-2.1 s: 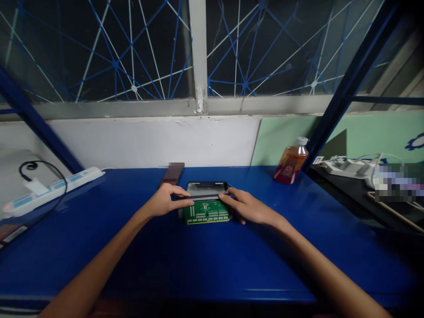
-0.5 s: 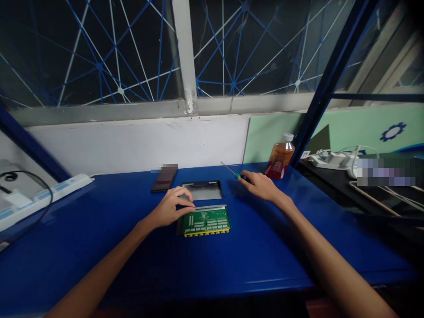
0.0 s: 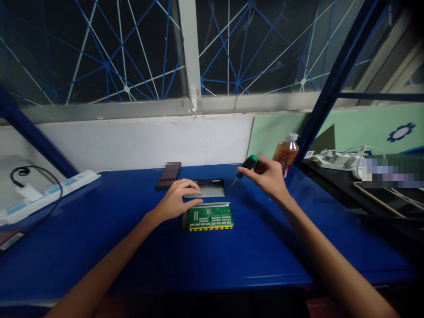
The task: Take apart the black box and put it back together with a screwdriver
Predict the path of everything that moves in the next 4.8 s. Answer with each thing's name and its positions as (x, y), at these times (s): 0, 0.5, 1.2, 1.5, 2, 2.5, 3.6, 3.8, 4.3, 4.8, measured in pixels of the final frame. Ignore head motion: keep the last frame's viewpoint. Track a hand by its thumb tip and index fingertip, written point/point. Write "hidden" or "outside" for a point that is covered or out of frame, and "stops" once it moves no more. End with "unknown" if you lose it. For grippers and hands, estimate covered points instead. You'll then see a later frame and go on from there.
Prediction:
green and black screwdriver: (244, 170) (230, 177) (233, 177) (233, 177) (233, 177) (229, 177) (226, 177) (223, 178) (222, 177) (228, 177)
left hand: (202, 200)/(203, 197) (224, 208)/(226, 202) (223, 230)/(226, 205) (224, 229)/(226, 204) (224, 226)/(226, 202) (222, 197)/(225, 202) (226, 196)/(230, 196) (223, 195)/(227, 194) (224, 198)/(229, 196) (225, 199)/(232, 199)
right hand: (240, 168)/(248, 172) (225, 173)/(235, 180) (227, 174)/(240, 181) (227, 174)/(240, 181) (228, 173)/(240, 180) (223, 178)/(234, 181) (221, 185)/(222, 179) (218, 187)/(222, 185) (219, 186)/(223, 188) (221, 182)/(221, 184)

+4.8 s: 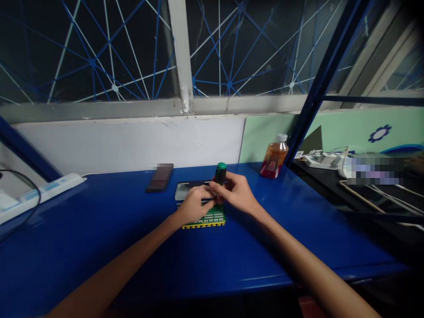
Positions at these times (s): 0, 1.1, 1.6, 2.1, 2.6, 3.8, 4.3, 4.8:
green and black screwdriver: (219, 178) (219, 178) (218, 177) (223, 173) (221, 175) (244, 162) (240, 164) (208, 186)
left hand: (217, 200)/(224, 200) (218, 200)/(225, 199) (218, 200)/(223, 200) (213, 202)/(221, 202) (212, 202)/(220, 202) (229, 195)/(230, 196) (209, 189)/(211, 189) (201, 209)/(204, 207)
right hand: (212, 184)/(213, 185) (212, 184)/(216, 188) (212, 184)/(221, 189) (216, 177)/(222, 184) (215, 180)/(221, 186) (239, 162)/(247, 172) (231, 167)/(235, 160) (201, 193)/(206, 187)

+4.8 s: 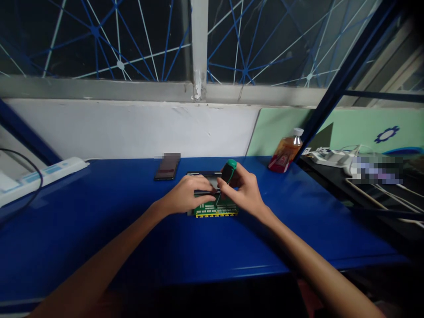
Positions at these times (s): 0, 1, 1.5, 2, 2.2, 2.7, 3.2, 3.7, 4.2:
left hand: (217, 199)/(219, 197) (220, 203)/(224, 203) (220, 201)/(224, 202) (221, 201)/(221, 205) (221, 201)/(221, 206) (224, 196)/(226, 200) stops
right hand: (218, 183)/(223, 178) (218, 187)/(224, 185) (215, 189)/(221, 182) (216, 189)/(220, 179) (216, 189)/(219, 178) (216, 187)/(219, 178) (216, 187)/(222, 186) stops

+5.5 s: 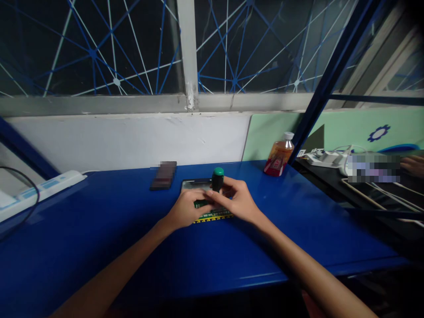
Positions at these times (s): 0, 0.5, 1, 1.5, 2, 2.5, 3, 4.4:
green and black screwdriver: (217, 184) (218, 184) (220, 183) (215, 181) (227, 179) (249, 163) (267, 158) (202, 175)
left hand: (215, 206)/(219, 203) (217, 209)/(222, 208) (216, 208)/(220, 206) (216, 207)/(221, 205) (216, 207)/(220, 210) (214, 203)/(219, 202) (239, 199)/(243, 198) (196, 200)/(199, 199)
right hand: (209, 194)/(215, 196) (209, 193)/(211, 193) (210, 191)/(213, 193) (210, 192)/(213, 190) (218, 182)/(219, 180) (242, 163)/(244, 166) (262, 158)/(263, 163) (195, 178)/(203, 182)

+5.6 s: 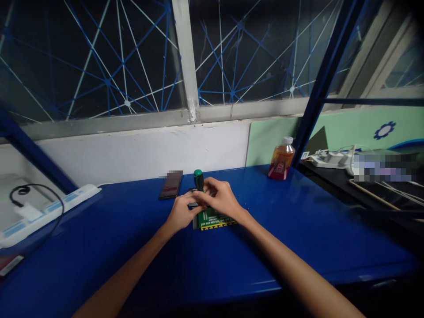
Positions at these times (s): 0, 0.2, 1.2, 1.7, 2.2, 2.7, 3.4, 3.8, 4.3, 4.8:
green and black screwdriver: (199, 185) (202, 184) (205, 184) (205, 184) (203, 183) (204, 184) (208, 187) (204, 186) stops

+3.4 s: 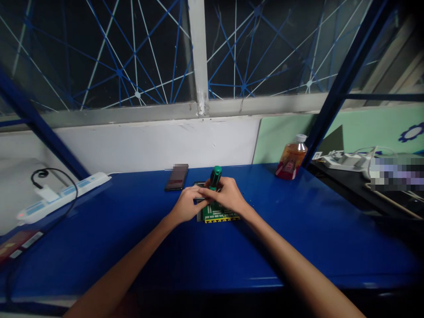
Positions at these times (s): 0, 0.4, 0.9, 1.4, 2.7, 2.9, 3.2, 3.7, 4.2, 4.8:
green and black screwdriver: (214, 181) (210, 180) (210, 178) (212, 177) (214, 177) (214, 176) (215, 174) (255, 161) (255, 186) (252, 187)
left hand: (210, 199)/(212, 203) (210, 199)/(212, 201) (210, 200)/(214, 199) (208, 200)/(212, 201) (208, 202)/(210, 203) (207, 200)/(211, 203) (210, 204)/(210, 204) (210, 197)/(212, 195) (258, 200)/(261, 202) (223, 201)/(222, 202)
right hand: (202, 189)/(205, 190) (202, 187)/(207, 190) (204, 186)/(209, 191) (206, 183)/(211, 190) (208, 181)/(213, 189) (208, 181)/(213, 189) (207, 181)/(211, 188) (247, 167)/(250, 170) (255, 191)/(259, 190) (255, 184)/(262, 181)

